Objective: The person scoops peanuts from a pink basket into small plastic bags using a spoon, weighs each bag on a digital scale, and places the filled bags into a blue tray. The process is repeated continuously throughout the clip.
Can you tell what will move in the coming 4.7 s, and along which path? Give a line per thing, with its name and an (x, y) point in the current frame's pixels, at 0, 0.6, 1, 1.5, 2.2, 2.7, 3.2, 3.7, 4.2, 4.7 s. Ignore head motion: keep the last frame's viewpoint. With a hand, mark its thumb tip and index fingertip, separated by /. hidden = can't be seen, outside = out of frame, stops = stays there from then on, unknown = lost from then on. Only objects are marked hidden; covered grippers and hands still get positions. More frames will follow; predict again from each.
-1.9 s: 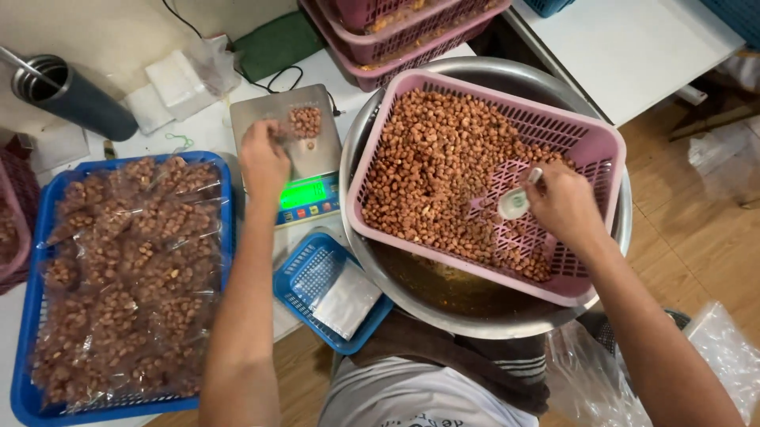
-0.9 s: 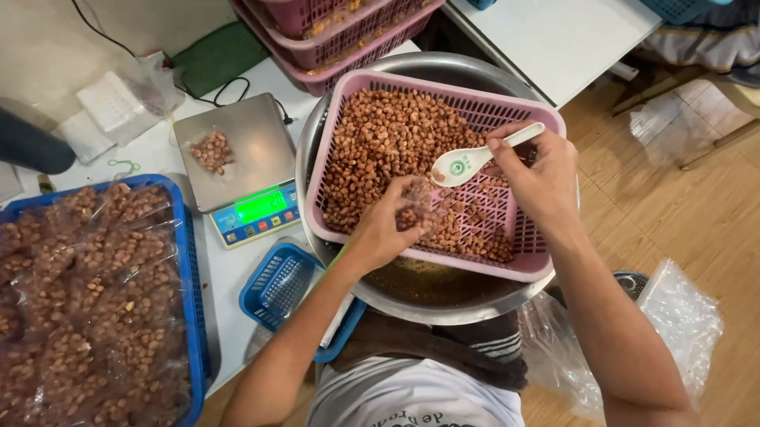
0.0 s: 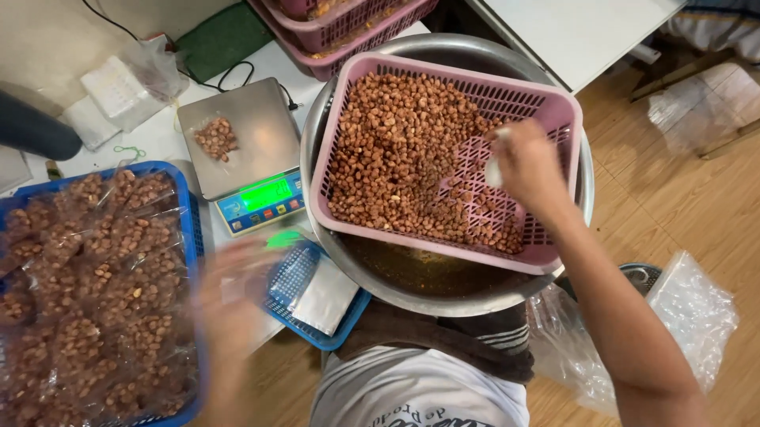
white plastic spoon: (496, 160) (413, 176) (457, 170) (518, 37) (446, 183) (446, 146) (485, 136) (513, 143) (481, 180) (437, 154)
small clear peanut bag: (247, 275) (59, 383) hidden hidden hidden hidden hidden hidden hidden hidden
small clear peanut bag: (215, 139) (215, 139) (215, 139) (215, 139) (215, 139) (215, 139) (215, 139) (215, 139) (215, 139) (330, 197)
small clear peanut bag: hidden hidden hidden hidden (331, 253) (377, 203) (429, 181) (390, 169) (267, 125) (267, 125)
left hand: (272, 260)/(267, 253) (69, 376)/(66, 379) (275, 293)/(272, 266) (321, 284)/(309, 272) (336, 245)/(341, 243) (395, 211)/(385, 195) (439, 202)/(436, 175) (394, 162)/(396, 158) (232, 159)/(219, 138) (311, 197)/(284, 157)
right hand: (495, 147)/(486, 148) (420, 183)/(418, 181) (444, 190)/(462, 195) (509, 40)/(517, 47) (442, 185)/(440, 180) (454, 146)/(453, 135) (495, 134)/(494, 129) (524, 134)/(522, 132) (489, 176)/(485, 170) (421, 168)/(412, 159)

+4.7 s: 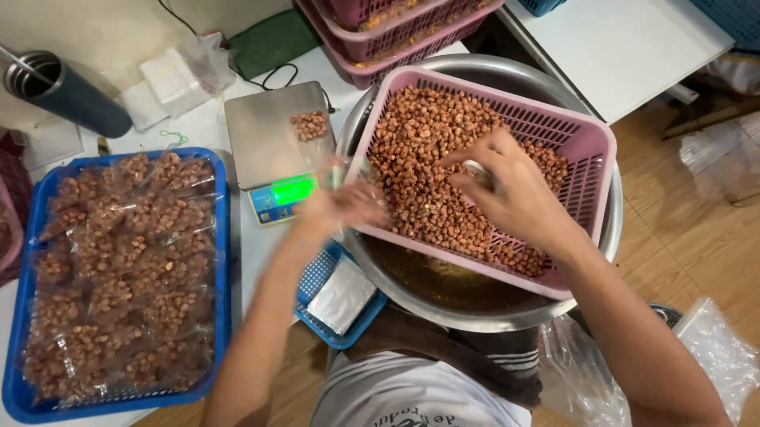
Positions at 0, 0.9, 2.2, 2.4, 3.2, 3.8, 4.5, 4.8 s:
white plastic spoon: (475, 168) (444, 218) (464, 203) (470, 199) (494, 164) (483, 194) (511, 172) (524, 165)
small clear peanut bag: (362, 199) (425, 237) hidden hidden hidden hidden hidden hidden
small clear peanut bag: (309, 125) (309, 125) (309, 125) (309, 125) (309, 125) (309, 125) (399, 180) (456, 209)
small clear peanut bag: hidden hidden (314, 259) (371, 252) (453, 199) (269, 129) (255, 126) (255, 126)
left hand: (345, 197)/(324, 157) (441, 257)/(432, 207) (319, 266)/(323, 252) (371, 246)/(376, 247) (458, 215)/(460, 191) (280, 133)/(278, 125) (415, 211)/(398, 157) (444, 234)/(459, 183)
right hand: (458, 180)/(450, 171) (432, 244)/(440, 220) (459, 205)/(460, 203) (465, 194)/(465, 193) (498, 170)/(492, 168) (486, 192)/(486, 188) (522, 172)/(520, 161) (540, 159)/(539, 150)

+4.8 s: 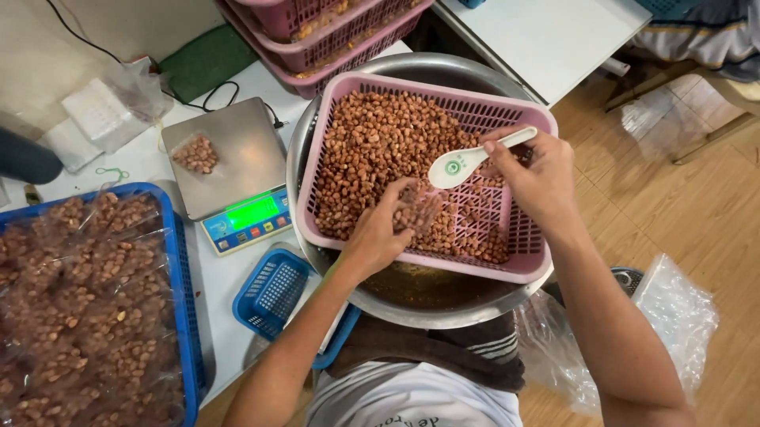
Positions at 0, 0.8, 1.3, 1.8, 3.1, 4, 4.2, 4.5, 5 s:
white plastic spoon: (473, 160) (430, 187) (429, 196) (462, 164) (448, 190) (458, 165) (444, 178) (454, 167) (444, 182)
small clear peanut bag: (416, 211) (417, 213) (420, 212) (420, 213) (424, 212) (239, 144) stops
small clear peanut bag: (195, 153) (195, 153) (195, 153) (195, 153) (195, 153) (200, 156) (202, 171) (358, 196) (384, 214)
left hand: (407, 238)/(414, 185) (425, 225)/(420, 181) (432, 215)/(420, 212) (433, 218)/(424, 207) (445, 230)/(427, 195) (197, 169)/(191, 168) (172, 156)/(178, 159) (371, 224)/(351, 178) (391, 234)/(387, 194)
right hand: (486, 153)/(484, 144) (441, 211)/(445, 200) (433, 224)/(436, 207) (452, 190)/(449, 173) (435, 202)/(435, 200) (463, 160)/(463, 154) (452, 175)/(450, 167) (458, 164)/(457, 154) (449, 193)/(439, 181)

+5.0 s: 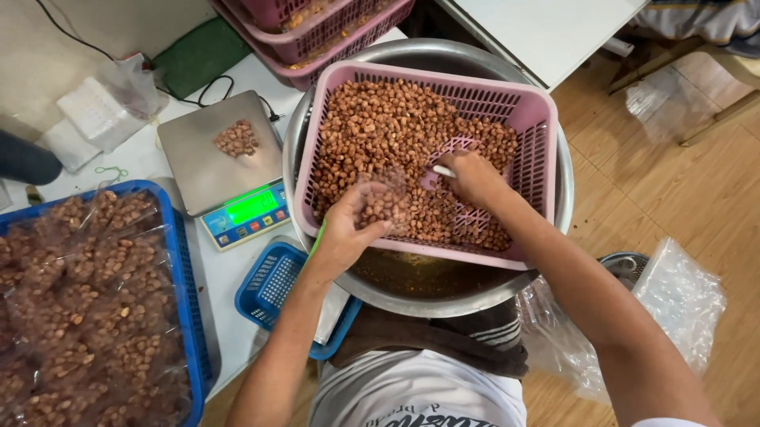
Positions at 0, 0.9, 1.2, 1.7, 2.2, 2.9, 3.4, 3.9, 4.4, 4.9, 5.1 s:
white plastic spoon: (445, 172) (438, 172) (449, 163) (471, 181) (474, 134) (426, 181) (406, 169) (445, 160) (450, 190) (387, 164) (365, 200)
small clear peanut bag: (236, 139) (236, 139) (236, 139) (236, 139) (236, 139) (236, 139) (236, 139) (236, 139) (236, 139) (324, 209) (357, 228)
small clear peanut bag: (382, 205) (394, 202) (396, 200) (69, 205) hidden hidden hidden hidden hidden hidden hidden
small clear peanut bag: hidden hidden hidden hidden hidden (302, 266) (388, 210) (376, 197) (197, 153) (189, 162) (189, 162)
left hand: (392, 225)/(387, 185) (399, 217)/(396, 175) (403, 217)/(395, 174) (81, 216)/(97, 190) (213, 263)/(201, 263) (304, 268)/(305, 252) (399, 218)/(392, 205) (372, 185)/(376, 182) (231, 161)/(227, 150) (313, 209)/(284, 167) (367, 249)/(345, 186)
right hand: (451, 183)/(440, 171) (437, 178)/(433, 168) (417, 180)/(415, 161) (469, 174)/(473, 169) (480, 122)/(484, 128) (422, 178)/(421, 177) (421, 166)/(416, 163) (453, 158)/(449, 150) (454, 184)/(450, 178) (378, 175)/(371, 172) (367, 218)/(360, 209)

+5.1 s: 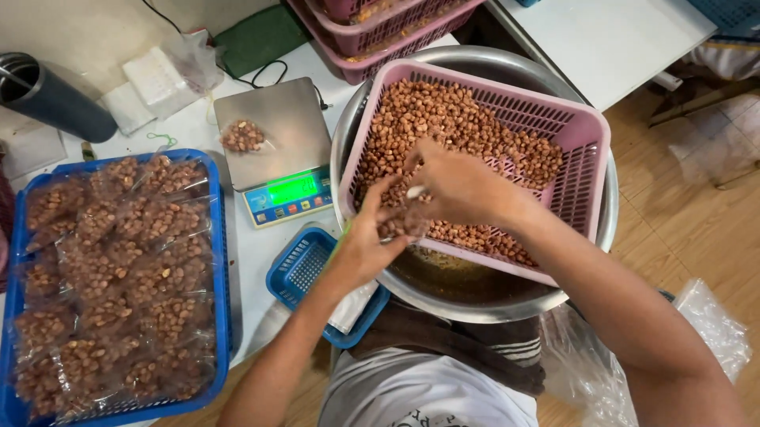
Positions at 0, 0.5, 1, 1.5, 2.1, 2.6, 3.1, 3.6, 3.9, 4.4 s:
white plastic spoon: (418, 192) (446, 171) (489, 181) (525, 198) (477, 159) (470, 181) (468, 159) (512, 140) (508, 169) (493, 175)
small clear peanut bag: (401, 219) (401, 218) (289, 243) (71, 248) hidden hidden hidden hidden hidden hidden
small clear peanut bag: (242, 136) (242, 136) (242, 136) (242, 136) (242, 136) (242, 136) (242, 136) (242, 136) (242, 136) (226, 156)
small clear peanut bag: hidden hidden hidden hidden hidden (364, 247) (441, 199) (449, 203) (341, 116) (286, 123)
left hand: (414, 240)/(401, 175) (410, 239)/(397, 180) (279, 241)/(299, 242) (76, 235)/(44, 249) (333, 278)/(327, 275) (363, 238)/(367, 237) (446, 203)/(443, 186) (447, 196)/(450, 188) (340, 109)/(340, 108) (234, 144)/(237, 142)
right hand: (418, 209)/(411, 200) (429, 198)/(425, 185) (441, 184)/(442, 157) (486, 187)/(485, 173) (482, 158)/(478, 153) (475, 171)/(473, 168) (478, 156)/(470, 150) (528, 128)/(528, 121) (516, 159)/(516, 150) (494, 169)/(490, 161)

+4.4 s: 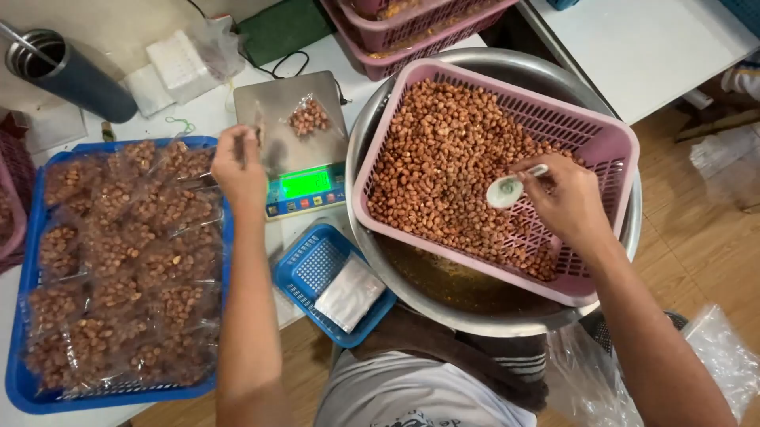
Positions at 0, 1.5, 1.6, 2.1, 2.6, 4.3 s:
white plastic spoon: (514, 186) (509, 174) (494, 175) (413, 224) (424, 237) (617, 281)
small clear peanut bag: (242, 147) (290, 222) (305, 220) (399, 240) (416, 246) hidden
left hand: (251, 135)/(255, 134) (287, 210)/(282, 192) (318, 233)/(299, 191) (414, 251)/(405, 196) (421, 255)/(407, 202) unknown
right hand: (516, 180)/(512, 172) (479, 190)/(474, 175) (458, 186)/(456, 178) (398, 247)/(396, 225) (421, 265)/(416, 247) (590, 274)/(588, 254)

